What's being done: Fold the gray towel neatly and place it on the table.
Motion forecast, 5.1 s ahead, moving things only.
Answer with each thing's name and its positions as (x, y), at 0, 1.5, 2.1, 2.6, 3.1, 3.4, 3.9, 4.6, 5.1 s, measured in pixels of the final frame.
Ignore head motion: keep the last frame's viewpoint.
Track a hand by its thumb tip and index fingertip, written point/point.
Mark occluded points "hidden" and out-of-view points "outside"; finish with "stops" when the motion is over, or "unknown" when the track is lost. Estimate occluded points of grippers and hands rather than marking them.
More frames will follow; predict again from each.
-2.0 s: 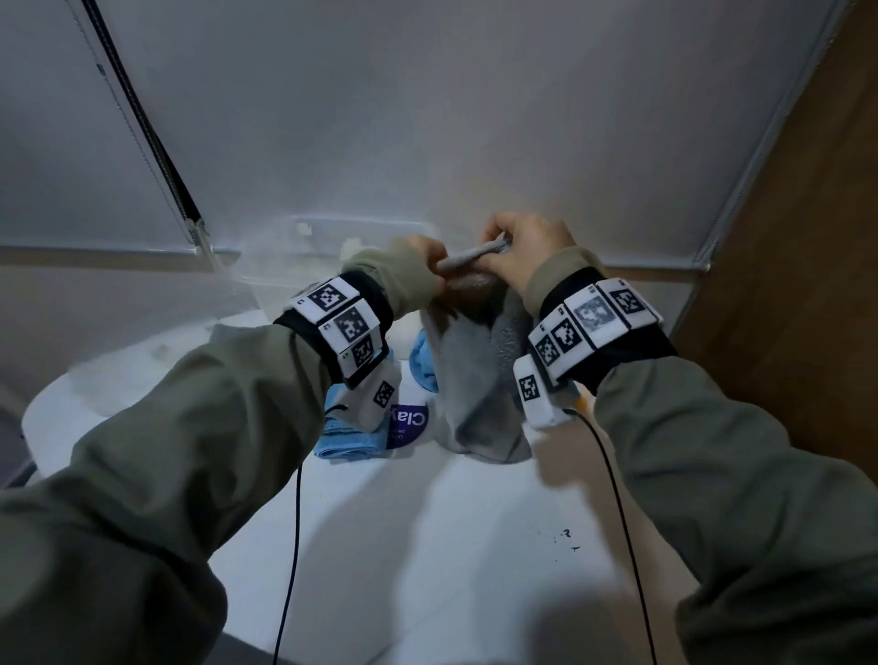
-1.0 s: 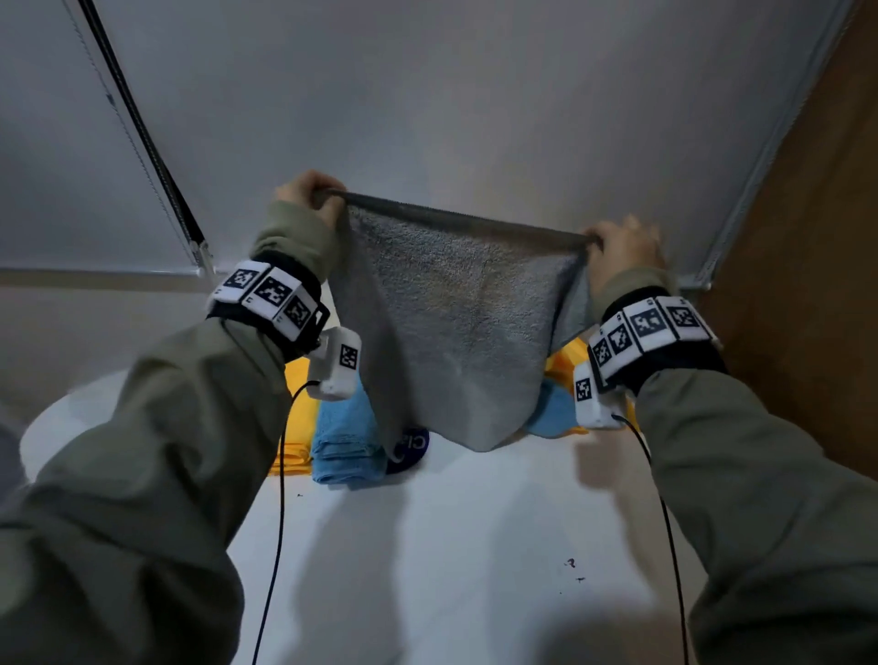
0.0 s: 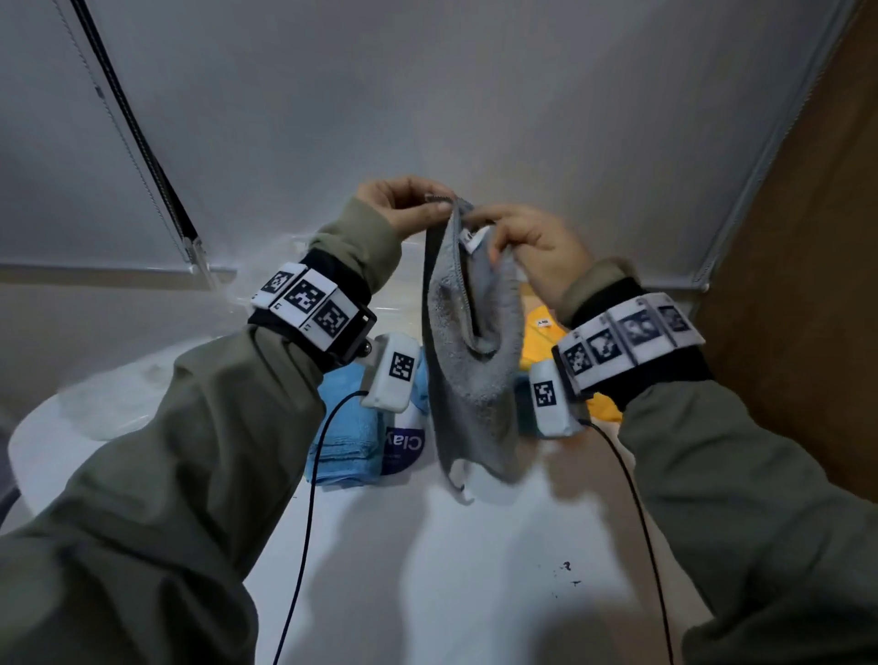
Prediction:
gray towel: (473, 343) (483, 304) (460, 493) (463, 494) (470, 418) (449, 342) (443, 360) (364, 335) (236, 323)
left hand: (450, 216)/(456, 206) (392, 223)/(397, 210) (410, 487)/(411, 485) (430, 452)/(429, 429) (477, 387)/(476, 365) (432, 318)/(446, 310) (403, 311)/(400, 303) (369, 285)/(341, 276) (227, 304)/(246, 329)
right hand: (494, 250)/(479, 269) (566, 235)/(580, 219) (517, 500)/(513, 492) (497, 453)/(493, 430) (466, 367)/(481, 341) (483, 370)/(492, 333) (476, 327)/(501, 320) (380, 264)/(395, 241) (239, 346)/(269, 322)

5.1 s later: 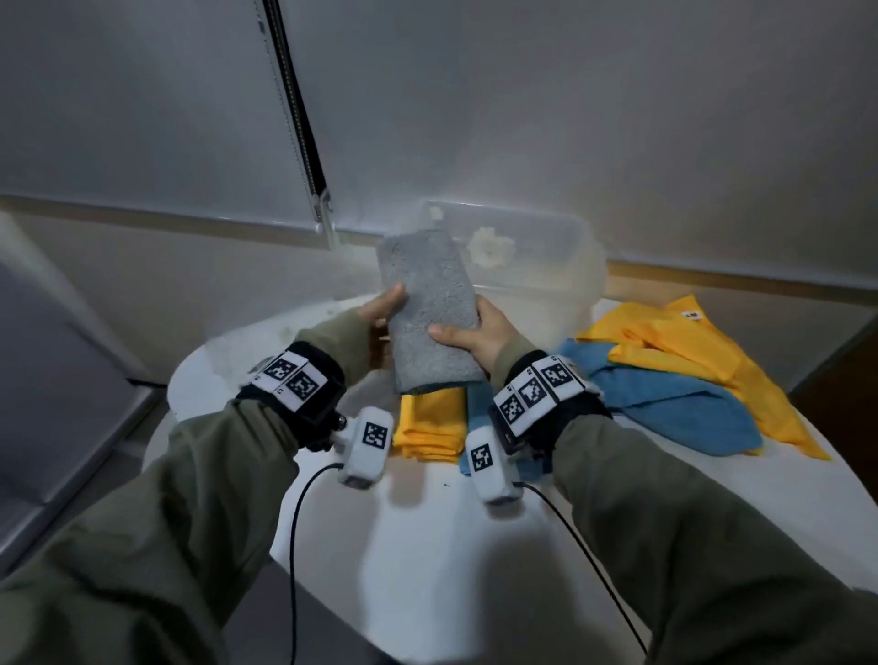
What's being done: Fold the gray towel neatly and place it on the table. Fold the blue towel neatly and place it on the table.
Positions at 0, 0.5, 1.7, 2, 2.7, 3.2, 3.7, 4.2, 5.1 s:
gray towel: (429, 310) (361, 369) (370, 367) stops
blue towel: (665, 400) (665, 400) (651, 385) (667, 407) (734, 379) (807, 405) (813, 422) (800, 405) (805, 381)
left hand: (419, 288)/(418, 310) (353, 374)/(341, 353) (621, 401)/(608, 378) (614, 404)/(604, 383) (621, 329)/(602, 305) (711, 269)/(692, 281) (680, 341)/(675, 319) (702, 266)/(698, 261) (676, 242)/(691, 248)
right hand: (427, 334)/(445, 305) (371, 385)/(397, 358) (697, 413)/(681, 391) (690, 414)/(683, 402) (782, 296)/(800, 314) (745, 342)/(757, 284) (822, 262)/(849, 257) (860, 254)/(866, 209) outside/(874, 229)

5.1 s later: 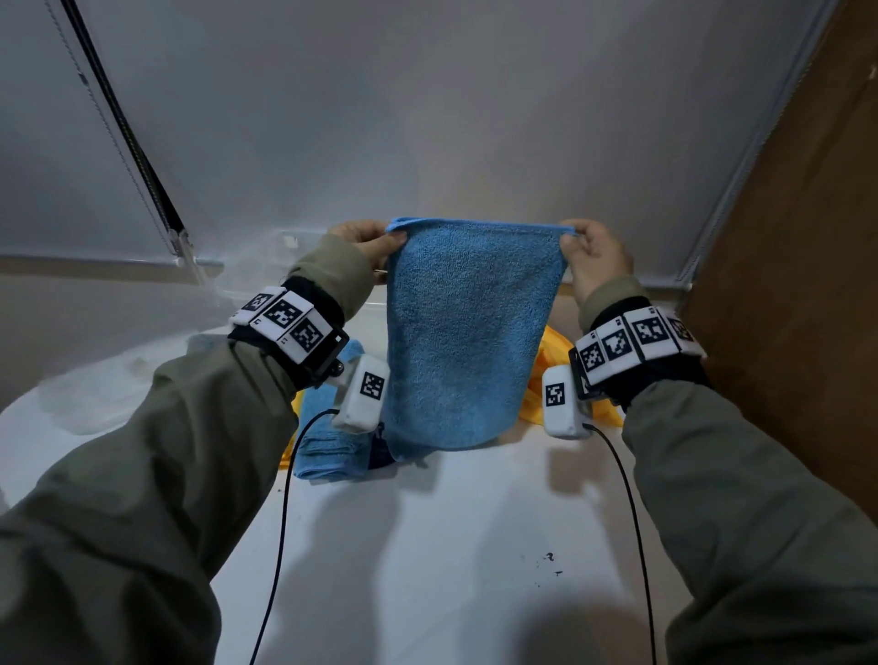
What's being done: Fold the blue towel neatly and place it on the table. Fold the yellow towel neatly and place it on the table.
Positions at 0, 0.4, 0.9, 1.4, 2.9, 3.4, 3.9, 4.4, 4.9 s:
blue towel: (469, 332) (473, 329) (474, 381) (467, 473) (375, 334) (273, 289) (308, 372) (316, 384) (331, 353)
left hand: (404, 240)/(406, 243) (407, 231)/(413, 236) (422, 341)/(426, 345) (407, 424)/(399, 425) (388, 277)/(368, 281) (270, 240)/(269, 229) (316, 383)/(306, 341) (338, 436)/(348, 376) (457, 367)/(451, 347)
right hand: (564, 236)/(555, 225) (564, 230)/(557, 231) (527, 335)/(529, 338) (512, 418)/(511, 419) (390, 275)/(396, 259) (290, 320)/(300, 296) (333, 373)/(364, 375) (351, 391)/(360, 384) (502, 365)/(499, 366)

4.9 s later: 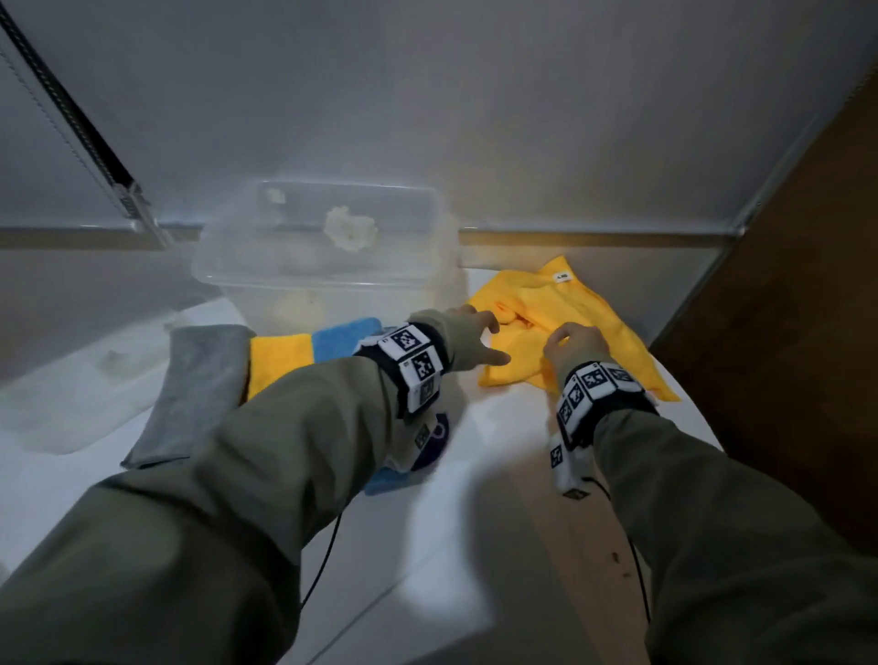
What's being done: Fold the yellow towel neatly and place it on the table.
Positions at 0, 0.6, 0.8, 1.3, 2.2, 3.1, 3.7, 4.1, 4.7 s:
yellow towel: (576, 308) (563, 297) (575, 286) (569, 272) (500, 289) (540, 350) (473, 281) (522, 262) (551, 242)
yellow towel: (521, 359) (543, 360) (539, 367) (594, 471) stops
left hand: (507, 360)/(492, 329) (524, 423)/(493, 398) (498, 432)/(474, 414) (546, 318)/(493, 273) (193, 148)/(194, 125) (576, 168)/(577, 68) (491, 31)/(460, 43) (418, 122)/(418, 120) (449, 80)/(444, 86)
right hand: (551, 347)/(547, 348) (568, 316)/(585, 314) (586, 251)/(612, 242) (645, 60)/(670, 63) (821, 71)/(792, 114) (641, 65)/(610, 114) (524, 268)/(511, 211) (694, 81)/(681, 72) (728, 75)/(720, 78)

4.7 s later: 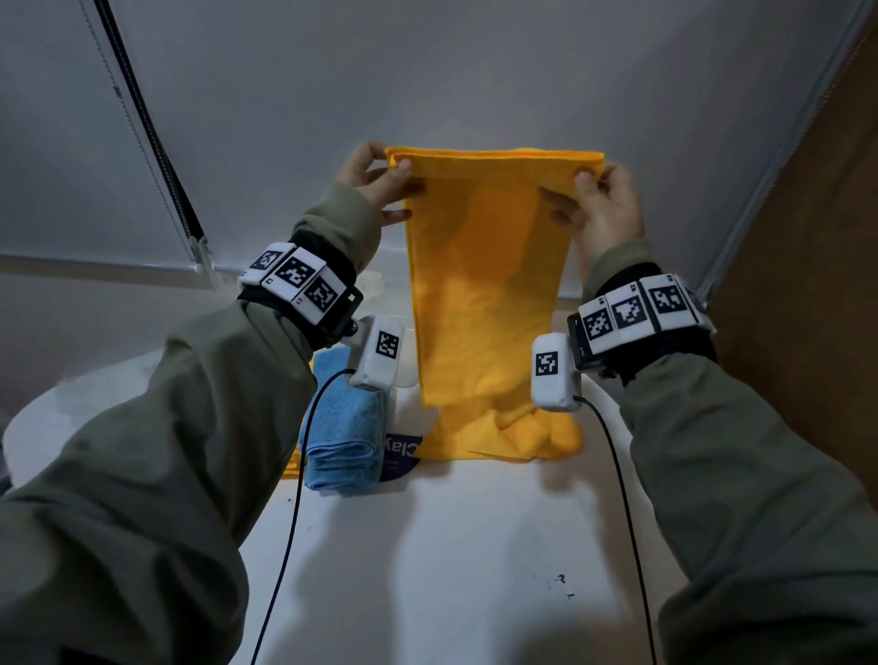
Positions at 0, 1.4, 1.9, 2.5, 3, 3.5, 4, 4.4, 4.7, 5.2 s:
yellow towel: (487, 274) (483, 464) (487, 416) (474, 368) (436, 343) (397, 310) (258, 286) (247, 336) (252, 363) (259, 380)
left hand: (411, 166)/(404, 168) (439, 442)/(452, 412) (452, 393)/(449, 382) (496, 323)/(484, 293) (410, 302)/(410, 286) (408, 293)/(423, 282) (306, 246)/(312, 243) (260, 288)/(251, 284) (279, 366)/(269, 372) (301, 400)/(297, 351)
right hand: (580, 169)/(573, 170) (506, 432)/(502, 409) (509, 380)/(520, 373) (463, 306)/(483, 266) (512, 336)/(505, 328) (401, 258)/(414, 243) (307, 273)/(322, 246) (257, 327)/(305, 276) (272, 356)/(315, 306) (334, 387)/(336, 379)

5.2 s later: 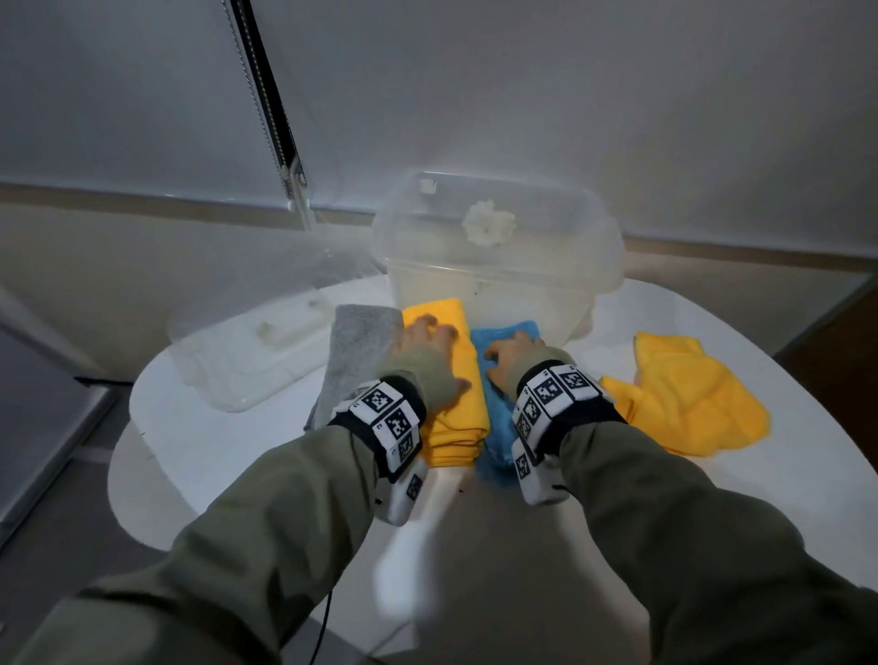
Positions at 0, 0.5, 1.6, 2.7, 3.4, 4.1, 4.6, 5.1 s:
yellow towel: (446, 373) (496, 439) stops
yellow towel: (689, 398) (689, 398) (736, 384) (749, 332) (771, 348) (761, 361) (804, 389) (759, 348)
left hand: (471, 386)/(451, 322) (490, 349)/(481, 317) (699, 318)/(694, 295) (587, 205)/(579, 184) (735, 89)/(823, 62) outside outside (825, 157)/(842, 185)
right hand: (497, 366)/(488, 352) (609, 354)/(589, 345) outside/(848, 229) outside outside (736, 381)/(720, 352) (858, 291)/outside (832, 312)/(757, 303)

